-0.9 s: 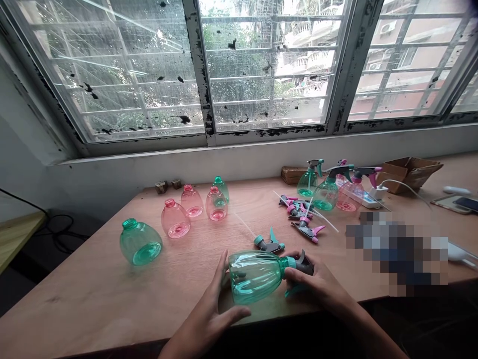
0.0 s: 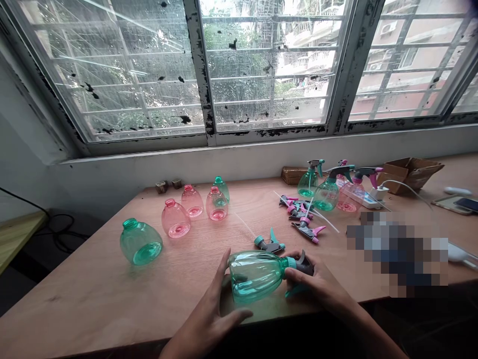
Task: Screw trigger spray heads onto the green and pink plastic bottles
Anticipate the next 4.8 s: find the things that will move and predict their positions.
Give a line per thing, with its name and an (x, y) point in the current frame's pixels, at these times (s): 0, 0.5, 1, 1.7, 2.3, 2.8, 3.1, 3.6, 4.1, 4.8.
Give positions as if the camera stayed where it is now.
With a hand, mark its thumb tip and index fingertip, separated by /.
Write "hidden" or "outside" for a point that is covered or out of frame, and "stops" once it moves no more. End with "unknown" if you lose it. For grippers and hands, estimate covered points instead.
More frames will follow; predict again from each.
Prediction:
left hand: (247, 310)/(226, 249) (246, 306)/(227, 250) (247, 304)/(226, 249) (243, 302)/(227, 252) (243, 299)/(229, 252) (242, 297)/(228, 252) (245, 300)/(229, 250) (243, 294)/(229, 249) stops

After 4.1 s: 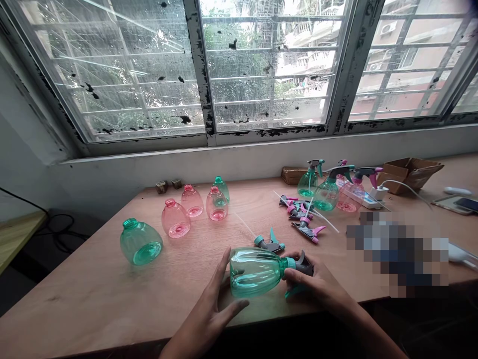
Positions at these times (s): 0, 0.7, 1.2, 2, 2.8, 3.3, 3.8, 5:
left hand: (243, 298)/(228, 249) (243, 295)/(230, 252) (244, 297)/(229, 251) (244, 297)/(232, 251) (239, 292)/(228, 249) (242, 293)/(230, 249) (243, 289)/(236, 254) (239, 288)/(228, 252)

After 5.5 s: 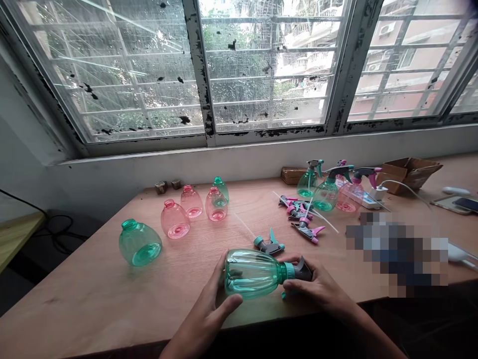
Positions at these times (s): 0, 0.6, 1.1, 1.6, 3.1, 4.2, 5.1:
green spray bottle with grey and teal trigger head: (256, 273) (258, 275) (259, 272) (258, 272) (282, 177) (285, 181) (285, 181)
green plastic bottle: (140, 243) (140, 243) (140, 243) (140, 243) (140, 243) (140, 243) (236, 267)
grey and teal trigger spray head: (269, 246) (269, 246) (269, 246) (269, 246) (269, 246) (269, 246) (283, 259)
left hand: (237, 291)/(227, 252) (241, 294)/(230, 253) (240, 289)/(235, 254) (238, 287)/(234, 253) (243, 306)/(227, 253) (153, 228)/(95, 216) (237, 278)/(229, 245)
right hand: (283, 285)/(278, 267) (284, 275)/(287, 276) (283, 273)/(287, 273) (284, 277)/(286, 274) (279, 161)/(280, 156) (275, 272)/(265, 254) (285, 267)/(277, 251)

